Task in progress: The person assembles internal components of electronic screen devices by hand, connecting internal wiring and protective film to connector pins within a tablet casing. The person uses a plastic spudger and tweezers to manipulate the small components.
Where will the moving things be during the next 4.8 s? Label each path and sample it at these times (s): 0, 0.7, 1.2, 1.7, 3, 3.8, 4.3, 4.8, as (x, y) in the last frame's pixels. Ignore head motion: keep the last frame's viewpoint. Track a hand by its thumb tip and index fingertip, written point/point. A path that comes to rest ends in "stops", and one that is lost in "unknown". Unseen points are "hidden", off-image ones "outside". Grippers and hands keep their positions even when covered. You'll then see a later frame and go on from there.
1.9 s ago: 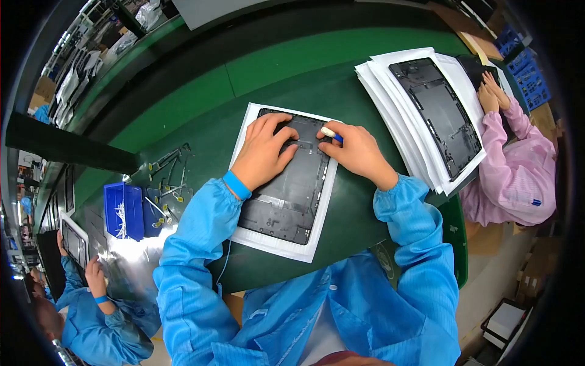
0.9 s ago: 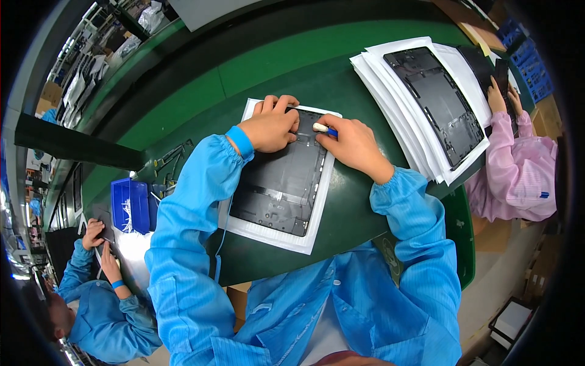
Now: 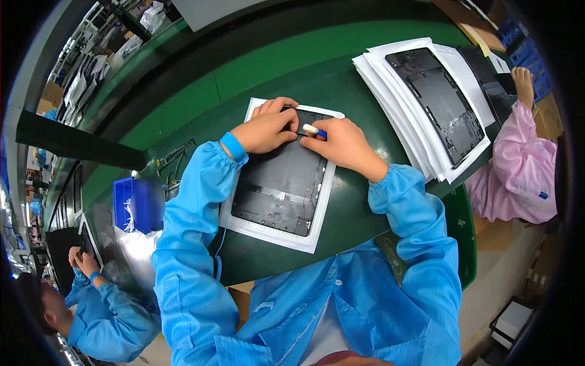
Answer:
blue pen tool with white cap: (321, 134) (320, 129) (318, 130) hidden (355, 111) (343, 228) (288, 112) (266, 198)
left hand: (291, 136)/(288, 129) (292, 150)/(285, 122) (291, 150)/(287, 123) unknown

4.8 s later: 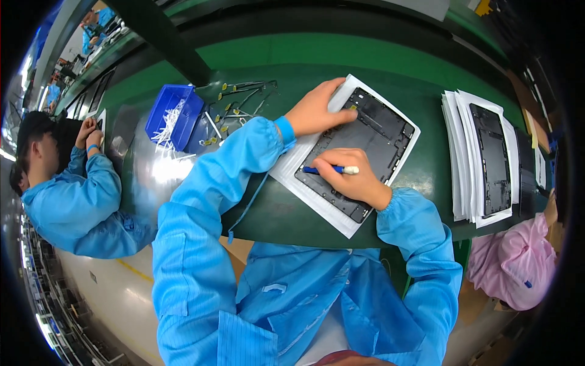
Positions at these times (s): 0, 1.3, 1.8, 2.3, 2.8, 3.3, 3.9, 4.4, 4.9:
blue pen tool with white cap: (331, 170) (428, 161) (478, 225) (470, 224) (457, 245) (419, 191) (434, 187) (424, 184) (426, 185)
black tablet casing: (358, 156) (278, 31) (255, 33) stops
white foam sleeve: (348, 158) (280, 41) (258, 40) stops
black tablet casing: (493, 158) (493, 158) (493, 158) (502, 161) (498, 139) (366, 157) stops
white foam sleeve: (488, 160) (488, 160) (488, 160) (497, 161) (492, 138) (366, 148) stops
left hand: (355, 122)/(343, 80) (243, 24)/(230, 28) (470, 114)/(454, 96) (485, 98)/(483, 88) (480, 73)/(475, 77) (348, 91)/(347, 90) (225, 114)/(224, 102) (223, 134)/(217, 130) (219, 133)/(215, 130)
right hand: (322, 161)/(320, 164) (437, 140)/(425, 157) (476, 207)/(490, 205) (471, 206)/(484, 201) (460, 224)/(481, 218) (411, 183)/(419, 172) (424, 174)/(426, 170) (413, 173)/(415, 169) (413, 174)/(415, 171)

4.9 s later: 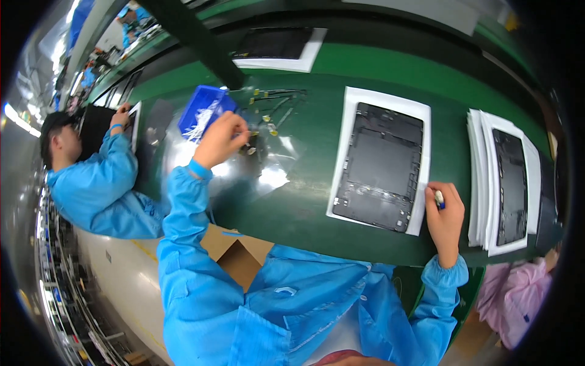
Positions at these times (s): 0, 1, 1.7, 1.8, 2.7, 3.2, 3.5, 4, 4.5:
blue pen tool with white cap: (441, 201) (407, 202) (397, 201) (401, 201) (392, 198) (430, 193) (459, 209) (454, 235) (461, 242)
black tablet casing: (381, 166) (381, 166) (381, 166) (381, 166) (381, 166) (381, 166) (381, 166) (368, 168) (359, 163)
white foam sleeve: (381, 161) (381, 161) (381, 161) (381, 161) (381, 161) (381, 161) (381, 161) (372, 161) (365, 151)
thin flex cable with yellow connector: (255, 146) (374, 182) (386, 172) (389, 172) (369, 184) (413, 183) (446, 189) (427, 220) (444, 227)
left hand: (244, 135)/(241, 133) (361, 181)/(370, 165) (324, 155)/(324, 152) (305, 145)/(306, 143) (355, 194)/(364, 182) (257, 135)/(259, 138) (173, 103)/(172, 95) (404, 161)/(416, 160) (400, 155)/(402, 148)
right hand: (428, 189)/(431, 186) (380, 190)/(383, 179) (389, 178)/(391, 173) (392, 177)/(395, 172) (367, 186)/(363, 192) (427, 165)/(426, 170) (451, 189)/(449, 189) (430, 225)/(430, 222) (447, 224)/(449, 225)

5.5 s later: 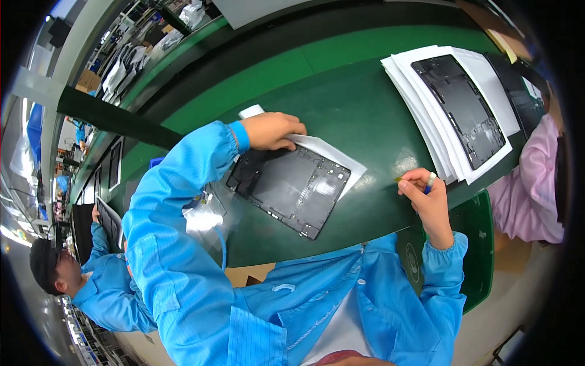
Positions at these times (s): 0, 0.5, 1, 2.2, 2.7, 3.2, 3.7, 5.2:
blue pen tool with white cap: (427, 188) (434, 185) (384, 139) (302, 144) (334, 132) (339, 135) (338, 137) (377, 181)
black tablet casing: (289, 187) (306, 164) (323, 188) stops
white foam sleeve: (298, 167) (302, 145) (302, 193) (298, 197) stops
thin flex cable with yellow connector: (399, 181) (408, 173) (353, 151) (295, 158) (309, 157) stops
left hand: (295, 149)/(299, 140) (289, 121)/(296, 112) (282, 208)/(266, 167) (302, 185)/(286, 150) (300, 185)/(294, 160) (299, 185)/(299, 160) stops
right hand: (401, 183)/(402, 180) (408, 176)/(406, 175) (359, 147)/(360, 151) (300, 158)/(308, 154) (326, 151)/(335, 149) (327, 153)/(336, 150) (330, 154)/(337, 148) (365, 175)/(370, 175)

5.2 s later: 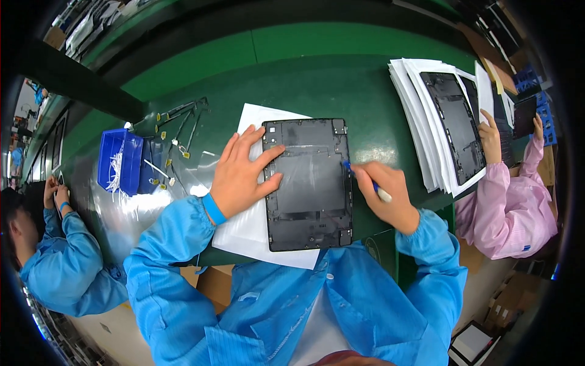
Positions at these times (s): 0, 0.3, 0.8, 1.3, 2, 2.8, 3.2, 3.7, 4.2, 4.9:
blue pen tool with white cap: (369, 182) (376, 240) (304, 137) (298, 226) (340, 215) (395, 210) (459, 201) (452, 197) (437, 207) (376, 159)
black tablet casing: (308, 184) (308, 184) (308, 184) (308, 184) (303, 188) (181, 49) (165, 57) stops
white foam sleeve: (272, 187) (272, 187) (272, 187) (272, 187) (265, 193) (189, 58) (172, 63) stops
black tablet casing: (455, 125) (455, 125) (455, 125) (455, 125) (455, 125) (455, 125) (455, 125) (462, 118) (313, 163) (312, 168)
white foam sleeve: (451, 127) (451, 127) (451, 127) (451, 127) (451, 127) (451, 127) (451, 127) (457, 118) (309, 164) (306, 169)
thin flex cable with yellow connector: (304, 148) (304, 148) (304, 148) (304, 148) (286, 155) hidden hidden hidden hidden hidden
left hand: (276, 176)/(281, 149) (275, 174)/(280, 148) (284, 176)/(254, 123) (282, 172)/(267, 129) (276, 127)/(280, 108) (152, 51)/(143, 48) (410, 68)/(393, 55) (441, 59)/(432, 59) (279, 95)/(275, 101) (293, 133)/(303, 107)
right hand: (358, 174)/(362, 175) (369, 229)/(371, 231) (291, 124)/(288, 136) (280, 226)/(284, 230) (327, 208)/(320, 217) (393, 195)/(393, 204) (459, 187)/(467, 177) (448, 183)/(460, 170) (457, 195)/(427, 183) (366, 138)/(361, 151)

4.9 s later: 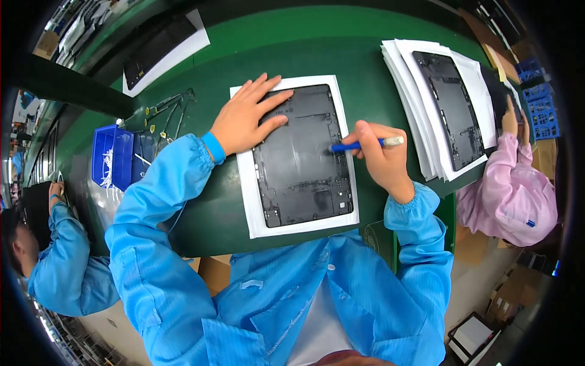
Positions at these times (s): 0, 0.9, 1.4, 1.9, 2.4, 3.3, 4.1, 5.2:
blue pen tool with white cap: (367, 145) (375, 105) (311, 126) (279, 183) (329, 219) (382, 163) (370, 152) (322, 173)
black tablet casing: (300, 156) (300, 156) (300, 156) (300, 156) (300, 156) (222, 105) (273, 146) (273, 146)
white foam sleeve: (296, 158) (296, 158) (296, 158) (296, 158) (296, 158) (259, 123) (296, 144) (296, 144)
thin flex cable with yellow connector: (168, 123) (168, 123) (168, 123) (168, 123) (168, 123) hidden (166, 115) (281, 179)
left hand: (282, 120)/(291, 93) (283, 115)/(293, 94) (260, 90)/(258, 58) (264, 96)/(276, 81) (274, 97)/(273, 72) (215, 152)/(204, 126) (179, 139)/(173, 136) (260, 174)/(259, 160)
right hand: (355, 122)/(351, 136) (374, 78)/(363, 106) (293, 108)/(297, 126) (260, 179)/(281, 174) (319, 238)/(315, 209) (368, 149)/(358, 155) (351, 142)/(345, 150) (283, 182)/(287, 177)

